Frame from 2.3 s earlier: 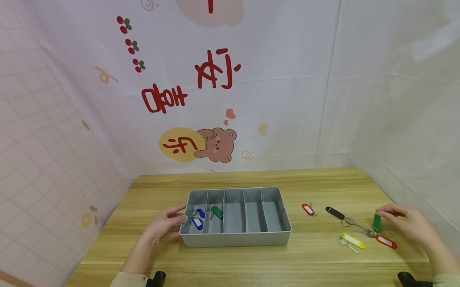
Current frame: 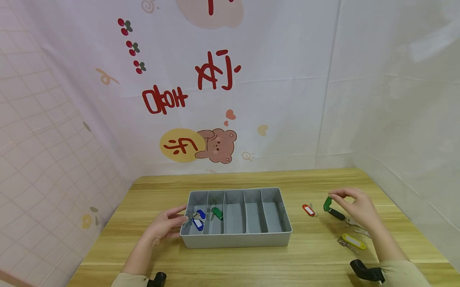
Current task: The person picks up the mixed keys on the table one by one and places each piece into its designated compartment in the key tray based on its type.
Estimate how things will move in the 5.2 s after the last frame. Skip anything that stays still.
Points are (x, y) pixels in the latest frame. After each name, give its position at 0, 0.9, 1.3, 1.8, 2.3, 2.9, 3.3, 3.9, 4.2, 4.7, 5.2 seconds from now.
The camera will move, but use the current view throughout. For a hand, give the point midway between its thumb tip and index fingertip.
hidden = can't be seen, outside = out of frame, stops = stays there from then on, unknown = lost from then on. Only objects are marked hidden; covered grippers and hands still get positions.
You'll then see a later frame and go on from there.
key with green tag: (327, 205) (307, 198) (295, 193) (281, 190) (267, 189) (249, 192) (241, 197) (227, 206) (222, 208) (217, 212) (215, 215)
right hand: (333, 196) (311, 190) (299, 185) (284, 181) (268, 180) (248, 184) (240, 188) (226, 197) (222, 199) (217, 203) (215, 205)

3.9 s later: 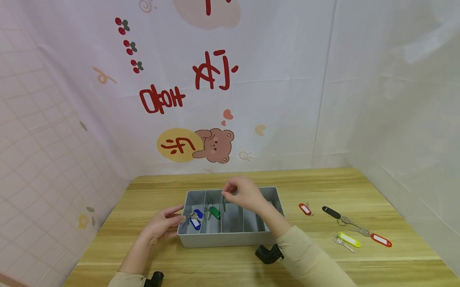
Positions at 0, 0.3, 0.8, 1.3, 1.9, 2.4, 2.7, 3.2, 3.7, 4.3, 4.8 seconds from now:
key with green tag: (224, 205) (220, 207) (214, 211) (213, 214) (212, 227) stops
right hand: (224, 196) (219, 199) (214, 202) (212, 204) (213, 202) (216, 200) (218, 200) (223, 199) (229, 197) (239, 198) (248, 199)

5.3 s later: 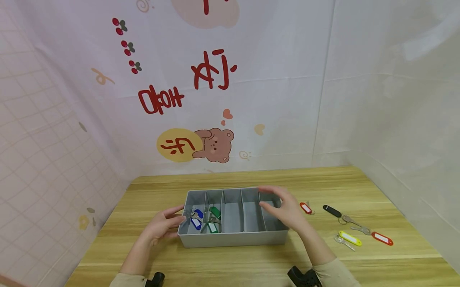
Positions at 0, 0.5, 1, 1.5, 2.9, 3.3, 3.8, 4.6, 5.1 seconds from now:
right hand: (260, 198) (277, 197) (292, 196) (302, 196) (313, 205) (313, 209) (313, 211) stops

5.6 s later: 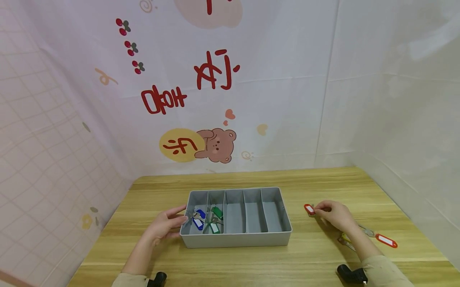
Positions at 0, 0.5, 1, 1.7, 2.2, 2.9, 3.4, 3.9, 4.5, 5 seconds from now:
key with red tag: (310, 209) (309, 209) (313, 208) (311, 199) (303, 195) (296, 188) (289, 188) (282, 187) (270, 189) (257, 189)
right hand: (316, 213) (316, 209) (317, 203) (316, 193) (308, 188) (299, 182) (293, 181) (285, 180) (272, 181) (259, 182)

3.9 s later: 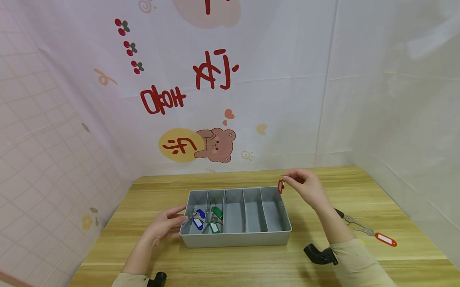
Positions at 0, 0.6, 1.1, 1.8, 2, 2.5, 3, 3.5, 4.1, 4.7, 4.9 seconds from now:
key with red tag: (281, 187) (269, 188) (257, 189) (243, 191) (241, 191) (237, 194) (235, 195) (233, 198) (233, 201) stops
right hand: (284, 179) (271, 180) (258, 181) (244, 183) (242, 184) (237, 187) (235, 188) (234, 190) (234, 192) (236, 195) (235, 196)

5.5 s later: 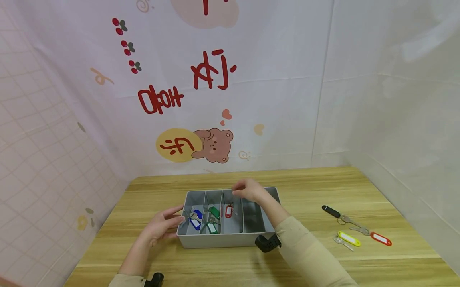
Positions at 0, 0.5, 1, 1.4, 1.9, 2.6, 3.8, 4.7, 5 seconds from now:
right hand: (233, 193) (233, 192) (238, 191) (244, 192) (255, 193) (274, 192) (305, 195) (336, 202) (343, 205)

